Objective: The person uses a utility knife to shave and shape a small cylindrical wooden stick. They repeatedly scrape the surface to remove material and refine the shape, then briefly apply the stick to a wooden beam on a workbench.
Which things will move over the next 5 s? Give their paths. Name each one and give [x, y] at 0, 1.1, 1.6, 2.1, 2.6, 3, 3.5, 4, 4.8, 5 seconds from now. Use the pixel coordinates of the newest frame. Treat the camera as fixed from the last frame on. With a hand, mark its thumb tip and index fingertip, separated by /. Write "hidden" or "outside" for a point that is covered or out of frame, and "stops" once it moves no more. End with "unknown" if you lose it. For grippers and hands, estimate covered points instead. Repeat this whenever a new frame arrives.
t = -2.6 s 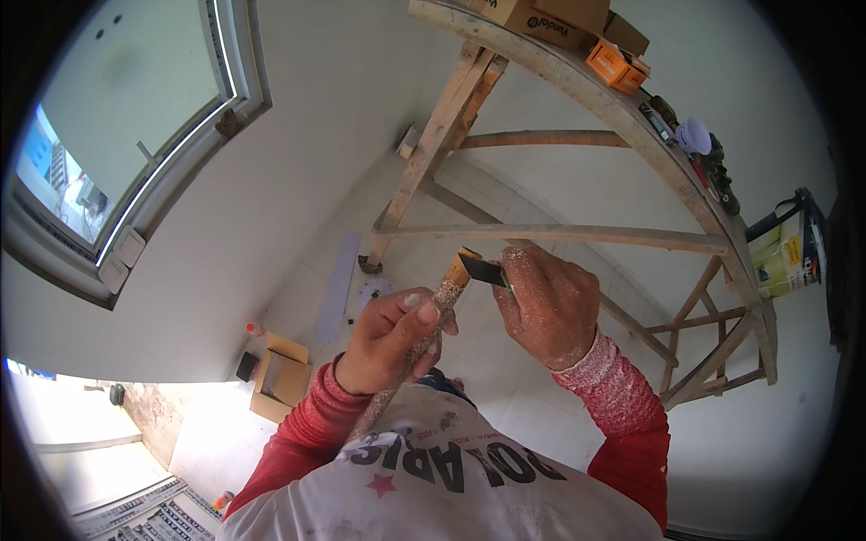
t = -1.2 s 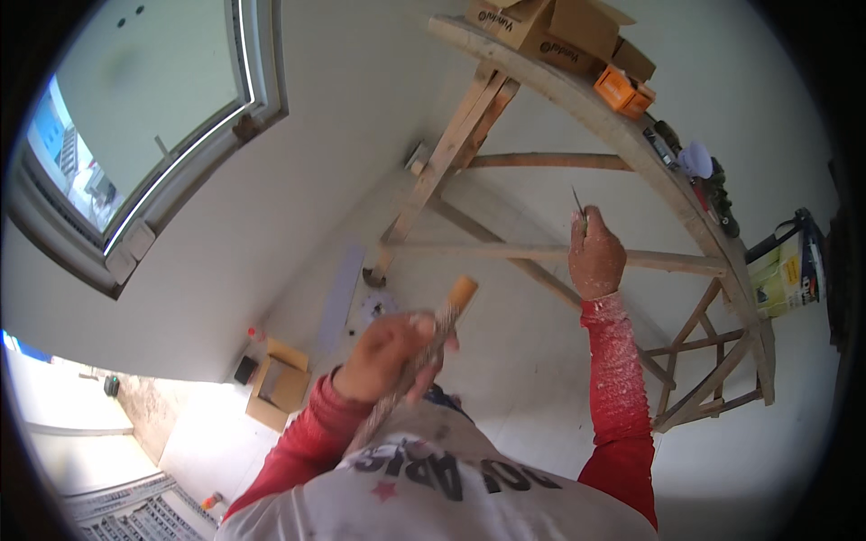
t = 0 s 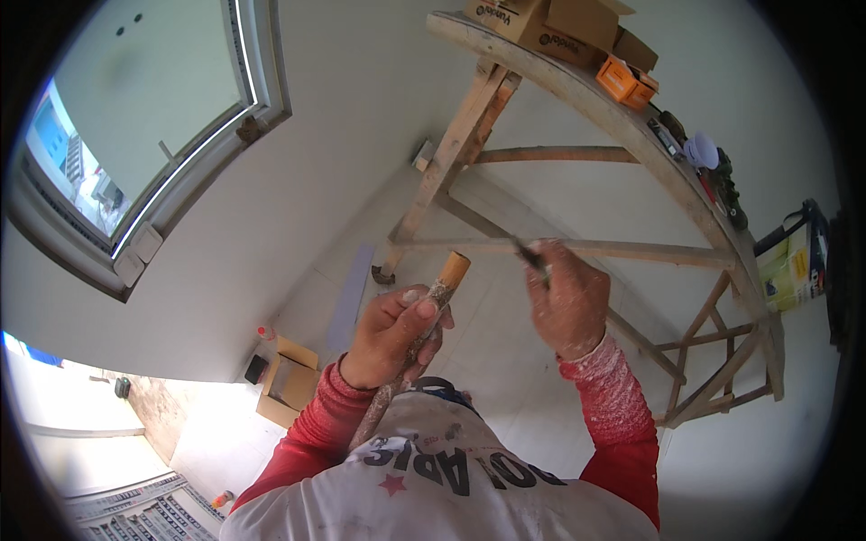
cylindrical wooden stick: [411, 349] [411, 360] [408, 351] [409, 359] [413, 365] [418, 368] [412, 369] [404, 373] stops
green utility knife with dark blade: [541, 268] [499, 295] [542, 240] [496, 293] [516, 298] [504, 301] [575, 239] [492, 306] [492, 307] [489, 300]
left hand: [428, 295]/[444, 325] [424, 298]/[449, 344] [428, 295]/[443, 325] [437, 313]/[445, 328] [426, 299]/[451, 336] [436, 306]/[456, 341] [442, 324]/[451, 331] [429, 315]/[448, 333] [420, 307]/[445, 343] [424, 309]/[445, 338]
right hand: [523, 263]/[534, 245] [496, 294]/[498, 276] [526, 242]/[536, 228] [496, 286]/[503, 276] [507, 298]/[511, 277] [503, 297]/[506, 284] [560, 228]/[568, 221] [492, 297]/[490, 282] [491, 308]/[490, 285] [501, 291]/[496, 278]

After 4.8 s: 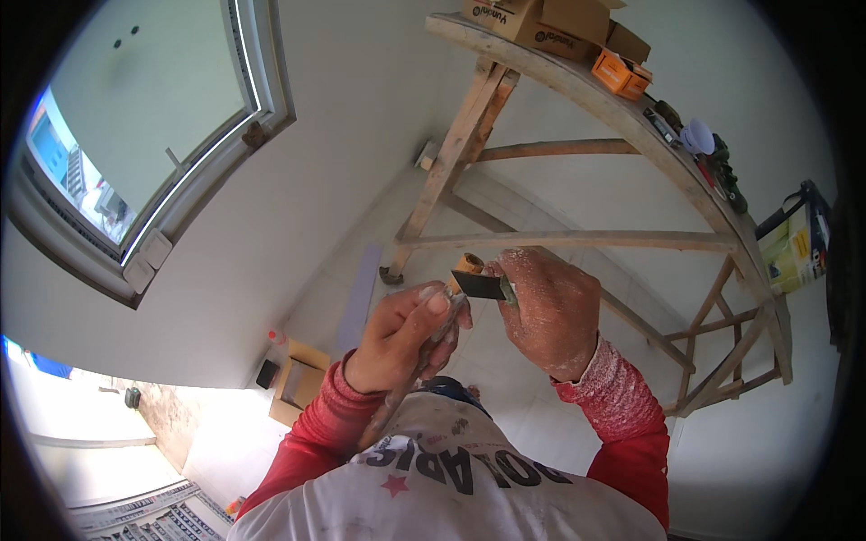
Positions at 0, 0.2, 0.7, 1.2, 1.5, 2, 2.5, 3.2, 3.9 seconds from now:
cylindrical wooden stick: [424, 354] [423, 352] [409, 343] [419, 329] [420, 323] [417, 314] [424, 325] [432, 329] [424, 322]
green utility knife with dark blade: [505, 289] [501, 283] [554, 237] [494, 265] [495, 249] [529, 234] [493, 251] [499, 262] [517, 250]
left hand: [437, 289]/[462, 324] [441, 291]/[461, 321] [421, 281]/[443, 305] [441, 270]/[452, 296] [445, 263]/[455, 285] [421, 247]/[451, 290] [439, 254]/[460, 290] [451, 267]/[466, 294] [432, 248]/[460, 291]
right hand: [504, 291]/[501, 267] [511, 274]/[507, 261] [539, 233]/[547, 217] [498, 266]/[495, 247] [495, 229]/[501, 224] [520, 231]/[525, 215] [493, 224]/[502, 214] [507, 254]/[506, 232] [517, 246]/[513, 215]

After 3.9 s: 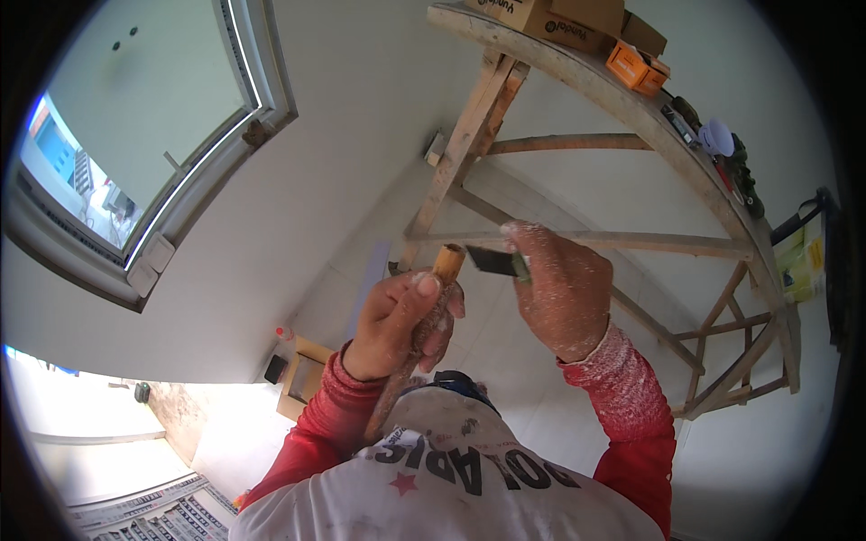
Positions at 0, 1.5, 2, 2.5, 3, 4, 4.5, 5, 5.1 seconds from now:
cylindrical wooden stick: [414, 346] [435, 337] [557, 320] [646, 279] [653, 260] [654, 238] stops
green utility knife with dark blade: [518, 266] [523, 302] [615, 351] [713, 288] [703, 277] [702, 273] [699, 267] stops
left hand: [422, 269]/[454, 312] [449, 290]/[470, 311] [603, 277]/[599, 300] [682, 249]/[677, 269] [680, 247]/[675, 268] [678, 234]/[673, 254] stops
right hand: [519, 261]/[514, 229] [518, 294]/[513, 301] [611, 343]/[612, 341] [708, 280]/[714, 277] [695, 260]/[700, 256] [691, 274]/[699, 257] [692, 264]/[697, 252] stops

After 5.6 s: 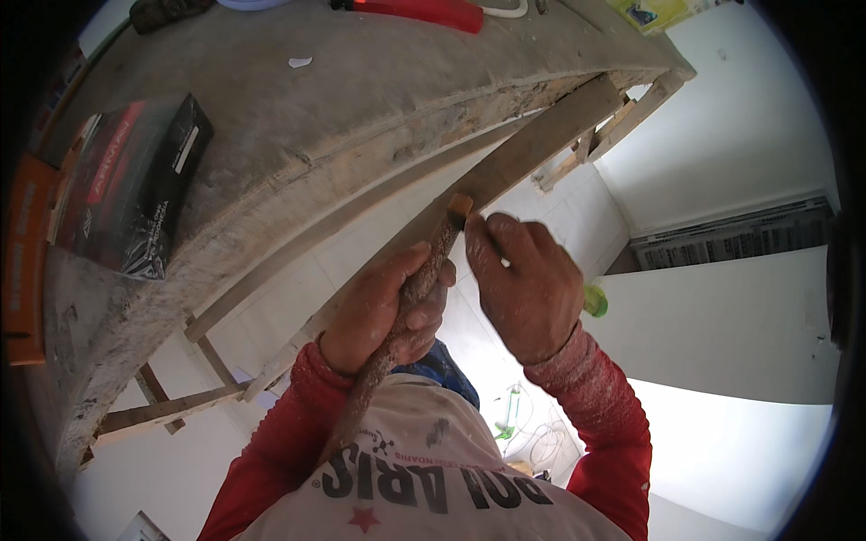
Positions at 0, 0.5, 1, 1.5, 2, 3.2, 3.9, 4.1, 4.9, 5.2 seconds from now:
green utility knife with dark blade: [509, 257] [508, 252] [506, 253] [508, 243] [499, 230] [516, 246] [499, 242] [507, 227] [509, 249] [548, 222]
right hand: [486, 249]/[476, 223] [487, 241]/[476, 217] [486, 252]/[474, 223] [487, 243]/[476, 217] [482, 233]/[469, 209] [489, 249]/[482, 227] [486, 248]/[471, 218] [493, 236]/[481, 210] [490, 246]/[481, 220] [539, 231]/[533, 199]

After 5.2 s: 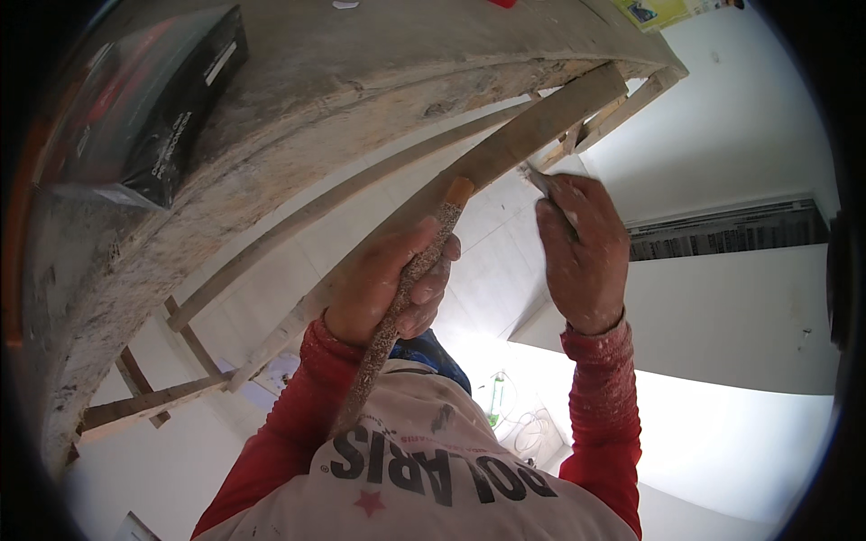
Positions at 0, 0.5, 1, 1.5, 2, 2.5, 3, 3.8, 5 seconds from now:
green utility knife with dark blade: [552, 197] [513, 232] [519, 233] [521, 209] [519, 208] [517, 202] [519, 235] [509, 233] [511, 225]
right hand: [542, 206]/[537, 175] [502, 236]/[492, 206] [514, 238]/[505, 206] [515, 222]/[509, 193] [512, 223]/[504, 190] [515, 216]/[509, 188] [514, 230]/[510, 210] [500, 241]/[500, 210] [507, 226]/[508, 205]

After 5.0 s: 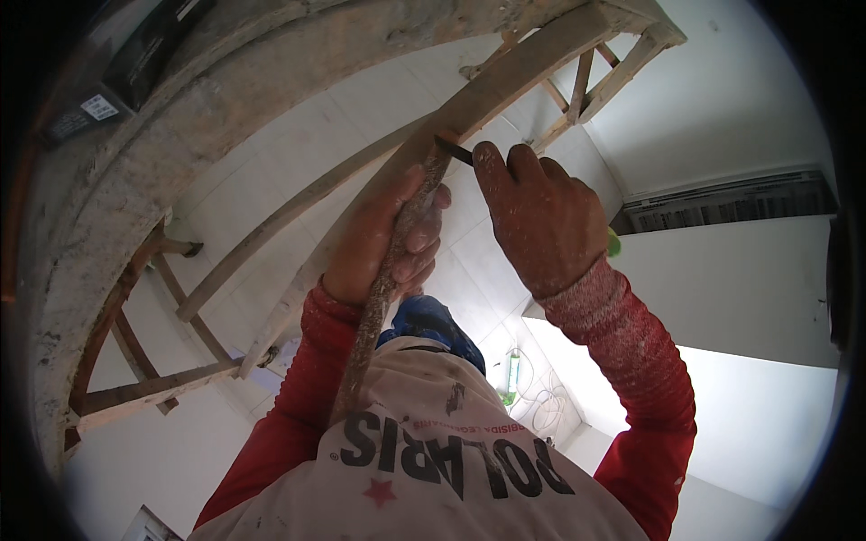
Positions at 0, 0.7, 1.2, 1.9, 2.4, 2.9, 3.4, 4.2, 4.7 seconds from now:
green utility knife with dark blade: [506, 174] [503, 181] [496, 184] [494, 184] [493, 180] [497, 167] [500, 155] [507, 154] [499, 161]

